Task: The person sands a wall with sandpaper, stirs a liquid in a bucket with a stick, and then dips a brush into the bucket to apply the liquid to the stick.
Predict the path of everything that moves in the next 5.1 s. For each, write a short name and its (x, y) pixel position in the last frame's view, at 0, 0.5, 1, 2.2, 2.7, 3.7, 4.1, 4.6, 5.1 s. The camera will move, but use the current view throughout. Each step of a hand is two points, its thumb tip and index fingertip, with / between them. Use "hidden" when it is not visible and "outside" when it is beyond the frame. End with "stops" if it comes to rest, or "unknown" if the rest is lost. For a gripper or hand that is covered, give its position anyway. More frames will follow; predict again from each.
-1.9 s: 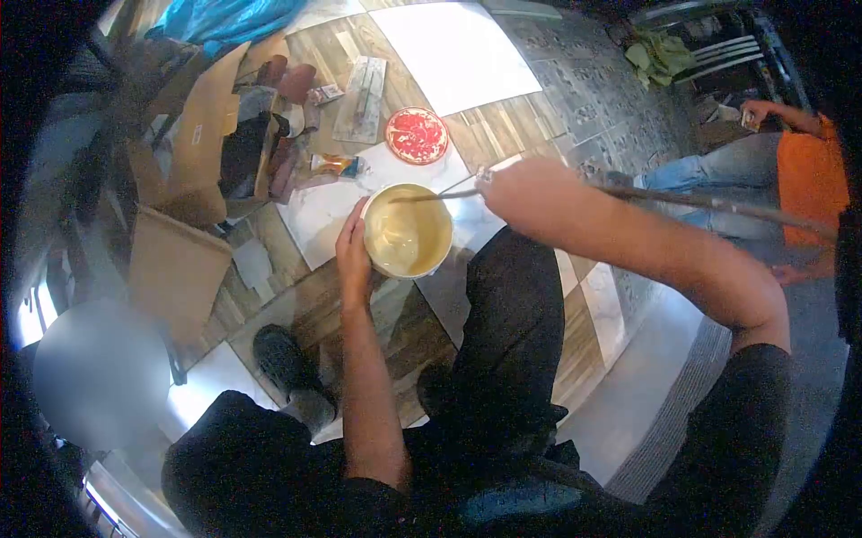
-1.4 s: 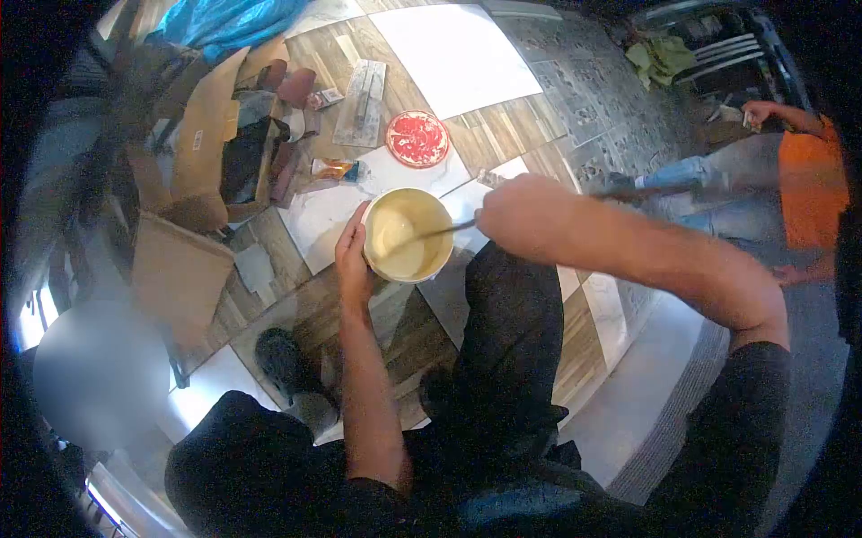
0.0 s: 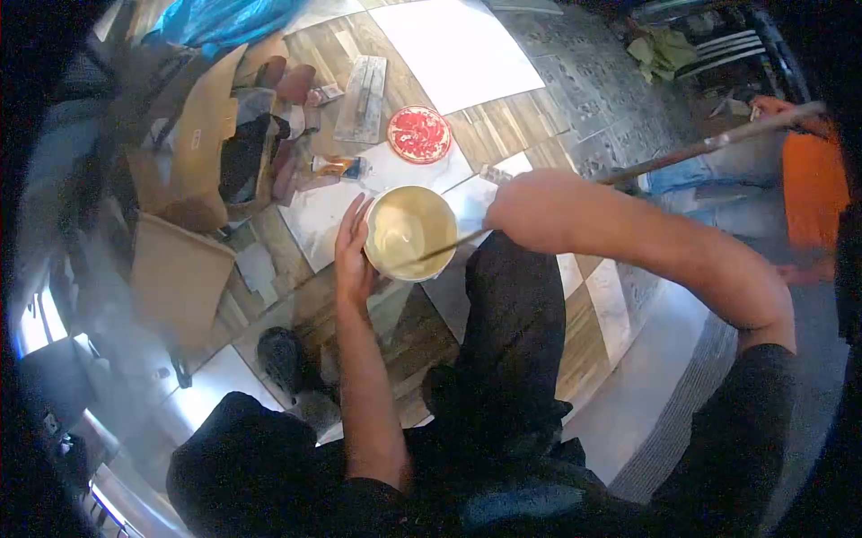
long wooden stick: (572, 192) (583, 210) (596, 221) (579, 225) (577, 222) (571, 206) (572, 195) (576, 200) (585, 226)
right hand: (519, 222)/(514, 220) (517, 220)/(504, 215) (528, 225)/(509, 219) (590, 228)/(567, 219) (671, 241)/(646, 221) (508, 220)/(491, 218) (513, 215)/(486, 215) (523, 211)/(503, 210) (524, 231)/(507, 233)

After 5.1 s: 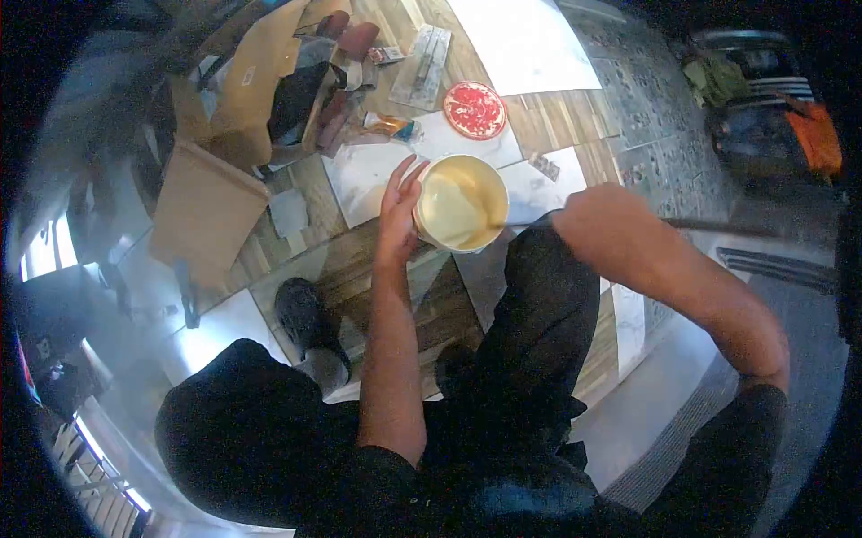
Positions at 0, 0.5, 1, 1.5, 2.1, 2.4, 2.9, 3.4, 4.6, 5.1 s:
long wooden stick: (640, 222) (628, 194) (623, 178) (638, 170) (641, 191) (640, 202) (651, 230) (633, 224) (562, 103) (578, 110)
left hand: (418, 181)/(415, 158) (420, 180)/(416, 157) (419, 180)/(417, 157) (421, 180)/(418, 160) (421, 179)/(415, 158) (420, 179)/(414, 157) (421, 179)/(420, 159) (418, 179)/(414, 157) (453, 222)/(479, 150) (427, 275)/(464, 199)
right hand: (581, 216)/(562, 215) (570, 211)/(554, 209) (559, 186)/(547, 184) (581, 178)/(579, 180) (592, 202)/(577, 199) (591, 213)/(575, 210) (588, 217)/(580, 216) (585, 226)/(586, 229) (503, 122)/(502, 114) (528, 116)/(537, 106)

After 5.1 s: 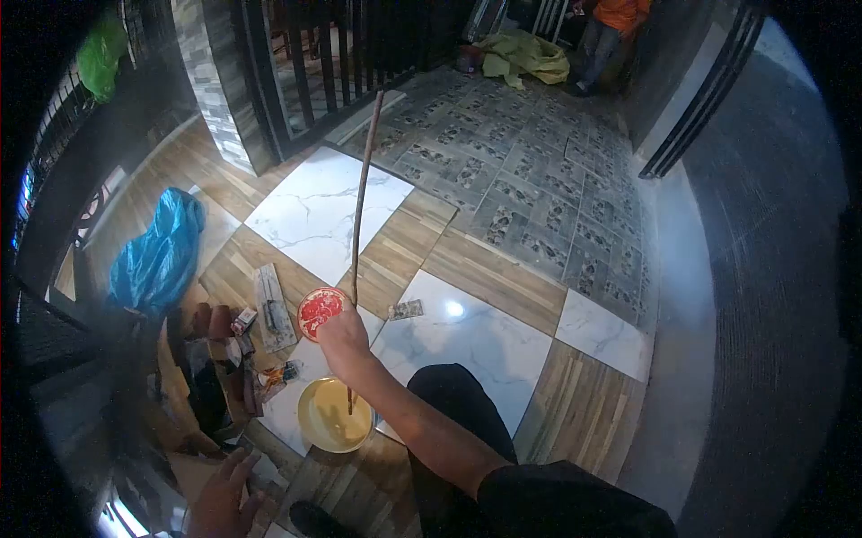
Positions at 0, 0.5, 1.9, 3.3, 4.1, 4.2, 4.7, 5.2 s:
long wooden stick: (354, 276) (356, 272) (377, 326) (365, 364) (336, 368) (324, 345) (354, 349) (354, 366)
left hand: (267, 503)/(257, 460) (261, 501)/(252, 460) (264, 436)/(268, 416) (308, 424)/(303, 409) stops
right hand: (319, 324)/(325, 305) (328, 330)/(329, 336) (358, 373)/(363, 371) (357, 405)/(361, 401) (328, 411)/(335, 405) (316, 387)/(322, 382) (334, 376)/(341, 372) (338, 398)/(343, 395)

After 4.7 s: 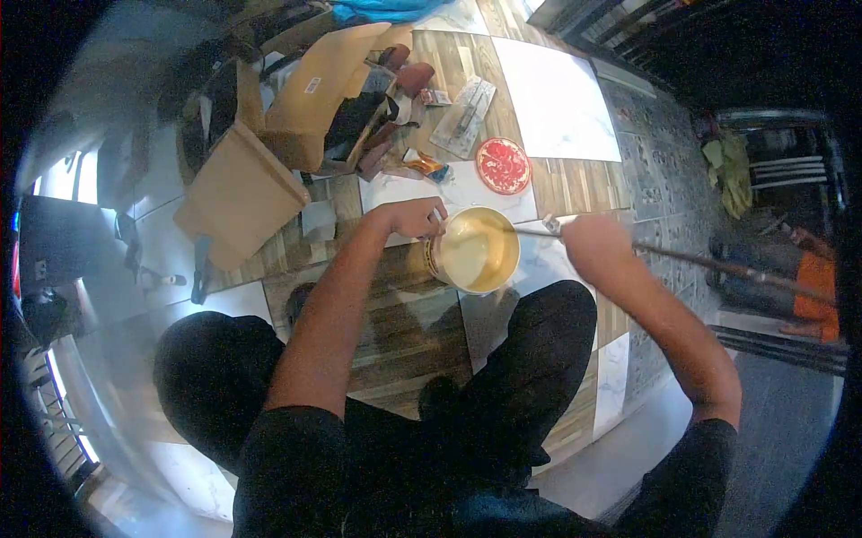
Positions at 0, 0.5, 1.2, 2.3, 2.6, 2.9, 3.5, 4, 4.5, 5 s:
long wooden stick: (620, 243) (607, 253) (601, 250) (636, 263) (605, 288) (601, 309) (631, 315) (647, 338) (611, 322) (619, 313)
right hand: (576, 239)/(576, 241) (558, 256)/(559, 257) (556, 268)/(555, 268) (590, 271)/(588, 273) (632, 294)/(631, 294) (647, 334)/(644, 333) (684, 354)/(678, 357) (690, 367)/(684, 372) (623, 330)/(618, 320) (581, 299)/(580, 301)

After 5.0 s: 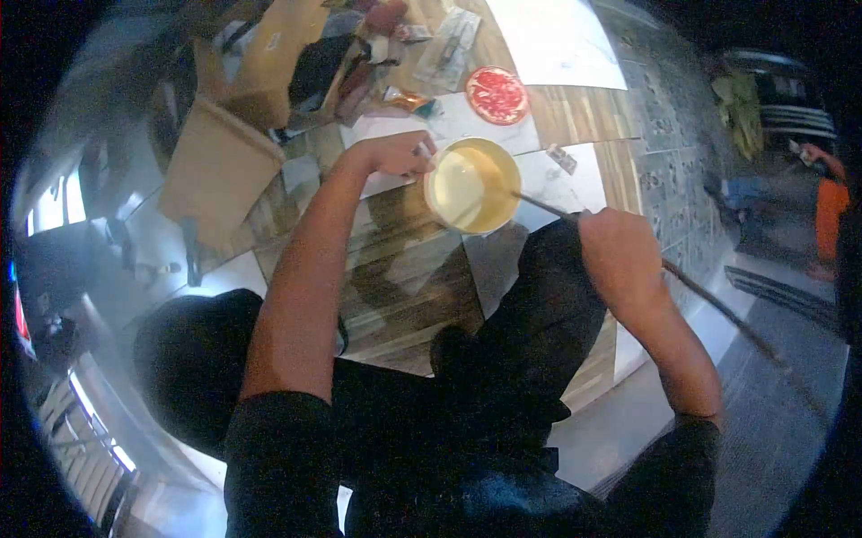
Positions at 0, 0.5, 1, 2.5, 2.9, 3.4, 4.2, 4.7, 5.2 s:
long wooden stick: (640, 250) (627, 224) (616, 150) (624, 142) (621, 149) (542, 71) (407, 131) (346, 186) (380, 175)
left hand: (432, 168)/(431, 153) (432, 170)/(431, 153) (433, 170)/(433, 151) (432, 175)/(436, 173) (420, 180)/(422, 171) (632, 158)/(658, 26) outside (77, 120)/(185, 178) outside/(483, 143)
right hand: (596, 234)/(594, 235) (579, 213)/(579, 214) (563, 163)/(560, 162) (568, 153)/(563, 157) (552, 171)/(546, 174) (463, 145)/(459, 140) (396, 198)/(394, 185) (380, 192)/(368, 179) (398, 203)/(399, 182)

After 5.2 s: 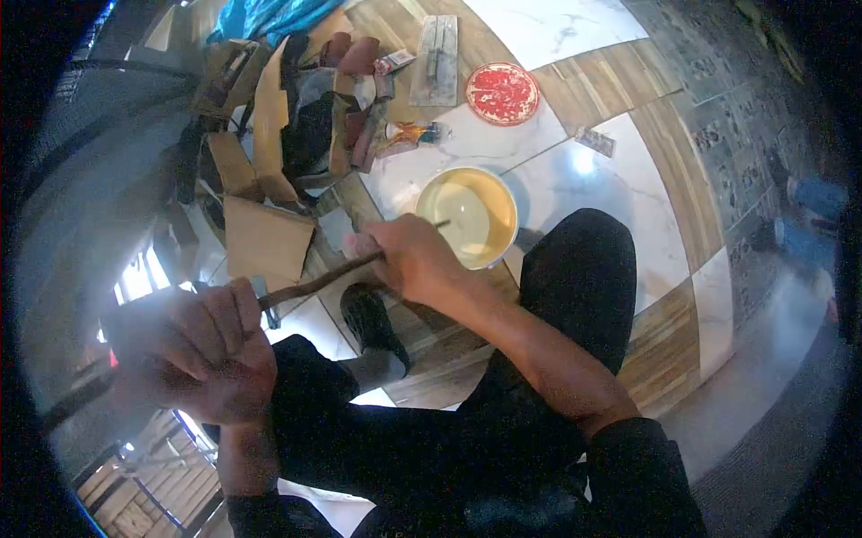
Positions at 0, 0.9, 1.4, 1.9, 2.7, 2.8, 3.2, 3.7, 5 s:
long wooden stick: (276, 297) (290, 292) (281, 296) (237, 305) (175, 271) (178, 267) (173, 255) (222, 232) (257, 243)
paintbrush with red handle: hidden (672, 192) (665, 182) (597, 114) (400, 100) (344, 120) (314, 144) (345, 136) (308, 153)
left hand: (117, 398)/(182, 371) (126, 397)/(210, 360) (132, 399)/(174, 324) (139, 358)/(217, 319) (227, 204)/(203, 170) (233, 212)/(210, 166) (203, 190)/(211, 178) (205, 186)/(214, 183) (210, 212)/(228, 208)
right hand: (373, 265)/(369, 246) (697, 227)/(694, 227) (666, 188)/(673, 175) (614, 129)/(620, 120) (390, 133)/(394, 97) (372, 140)/(378, 107) (346, 156)/(345, 131) (358, 148)/(360, 128) (321, 160)/(325, 157)

